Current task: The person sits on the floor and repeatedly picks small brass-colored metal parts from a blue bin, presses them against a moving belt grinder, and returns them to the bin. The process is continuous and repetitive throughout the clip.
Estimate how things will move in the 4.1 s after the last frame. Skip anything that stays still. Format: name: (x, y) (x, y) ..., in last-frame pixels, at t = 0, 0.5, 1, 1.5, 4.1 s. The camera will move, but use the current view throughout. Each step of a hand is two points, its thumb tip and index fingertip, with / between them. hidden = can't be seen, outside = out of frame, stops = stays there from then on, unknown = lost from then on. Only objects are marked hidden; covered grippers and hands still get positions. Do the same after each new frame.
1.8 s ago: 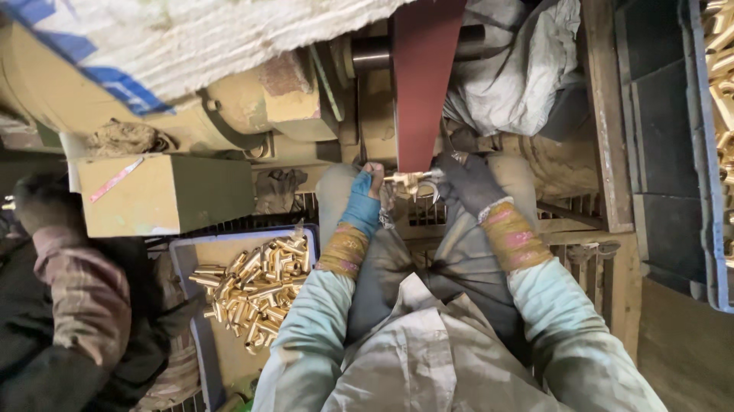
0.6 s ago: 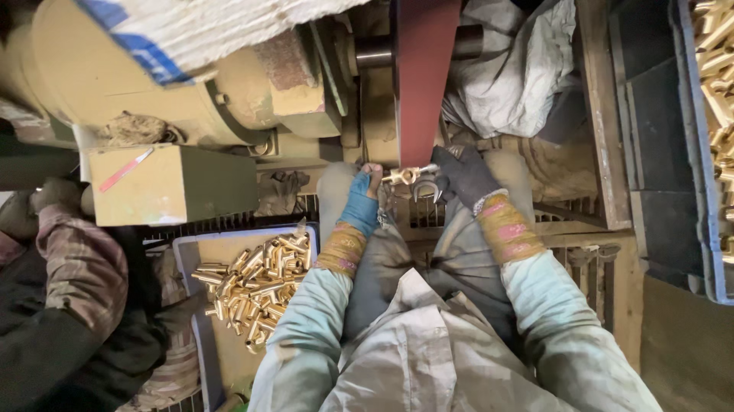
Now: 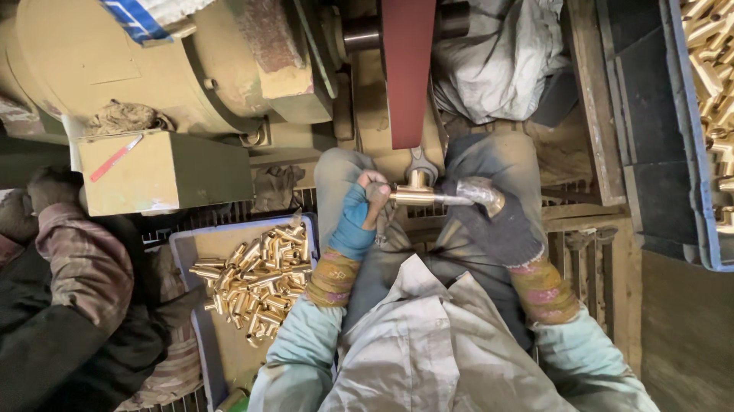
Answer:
brass T-shaped fitting: (414, 195) (411, 156) (411, 165) (410, 165) hidden
thin steel rod: (452, 200) (446, 152) (432, 159) (432, 162) hidden
left hand: (386, 188)/(385, 186) (386, 145)/(387, 153) (383, 149)/(385, 159) (379, 147)/(385, 152) (248, 244)/(246, 238)
right hand: (455, 211)/(451, 196) (446, 158)/(441, 146) (442, 155)/(437, 162) (443, 167)/(434, 158) (509, 201)/(521, 184)

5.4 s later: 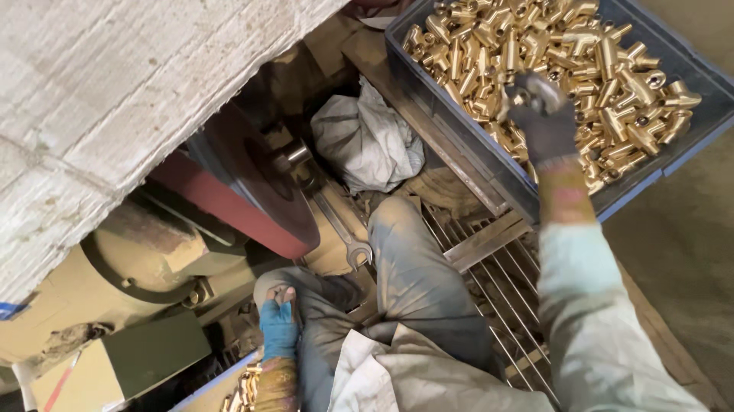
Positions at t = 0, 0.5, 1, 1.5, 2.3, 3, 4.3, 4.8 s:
brass T-shaped fitting: (506, 103) (441, 294) (406, 294) (356, 315) (338, 266) (341, 270) (332, 275) (327, 274)
thin steel rod: hidden hidden hidden (374, 315) (357, 254) (350, 258) (342, 264) (333, 266)
left hand: (294, 290)/(289, 287) (448, 305)/(432, 280) (387, 290)/(386, 286) (341, 308)/(340, 307) (318, 269)/(321, 273) (319, 268)/(322, 275) (309, 274)/(313, 279) (308, 275)/(313, 278)
right hand: (509, 118)/(512, 97) (457, 304)/(447, 281) (437, 312)/(427, 283) (365, 337)/(351, 298) (356, 256)/(351, 249) (352, 247)/(358, 257) (345, 255)/(348, 261) (339, 264)/(337, 261)

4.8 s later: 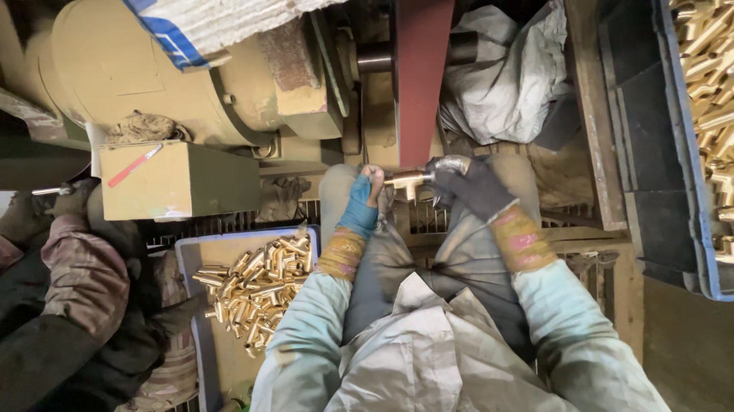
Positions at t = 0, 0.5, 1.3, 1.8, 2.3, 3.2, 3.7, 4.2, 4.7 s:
brass T-shaped fitting: (407, 182) (402, 187) (416, 214) (421, 192) (419, 177) (417, 181) (417, 182) (411, 177) (408, 182)
thin steel rod: (428, 176) (433, 176) (456, 216) (455, 194) (450, 175) (449, 178) (438, 176) (441, 174) hidden
left hand: (381, 174)/(382, 179) (381, 180)/(380, 185) (390, 202)/(390, 203) (396, 183)/(393, 185) (393, 166)/(396, 174) (390, 167)/(395, 173) (391, 170)/(393, 177) (381, 169)/(386, 174) (392, 176)/(393, 172)
right hand: (438, 177)/(432, 174) (431, 181)/(428, 169) (455, 230)/(451, 214) (454, 204)/(448, 188) (449, 177)/(447, 175) (448, 182)/(440, 174) (446, 168)/(443, 179) (435, 180)/(432, 174) (430, 183)/(431, 185)

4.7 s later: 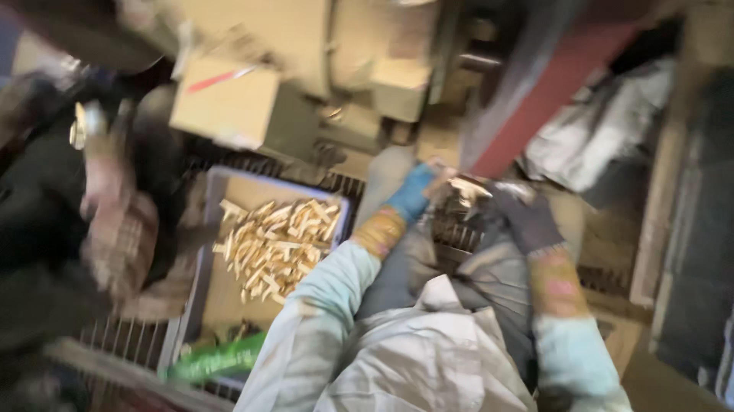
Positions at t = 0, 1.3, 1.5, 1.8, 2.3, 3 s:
left hand: (450, 177)/(451, 173) (304, 196)/(296, 195) (314, 184)/(312, 184) (363, 186)/(365, 170) (359, 185)/(349, 176) (401, 193)/(412, 193)
right hand: (494, 197)/(491, 198) (535, 251)/(536, 242) (581, 260)/(593, 244) (687, 300)/(714, 291) (712, 288)/(708, 283) outside

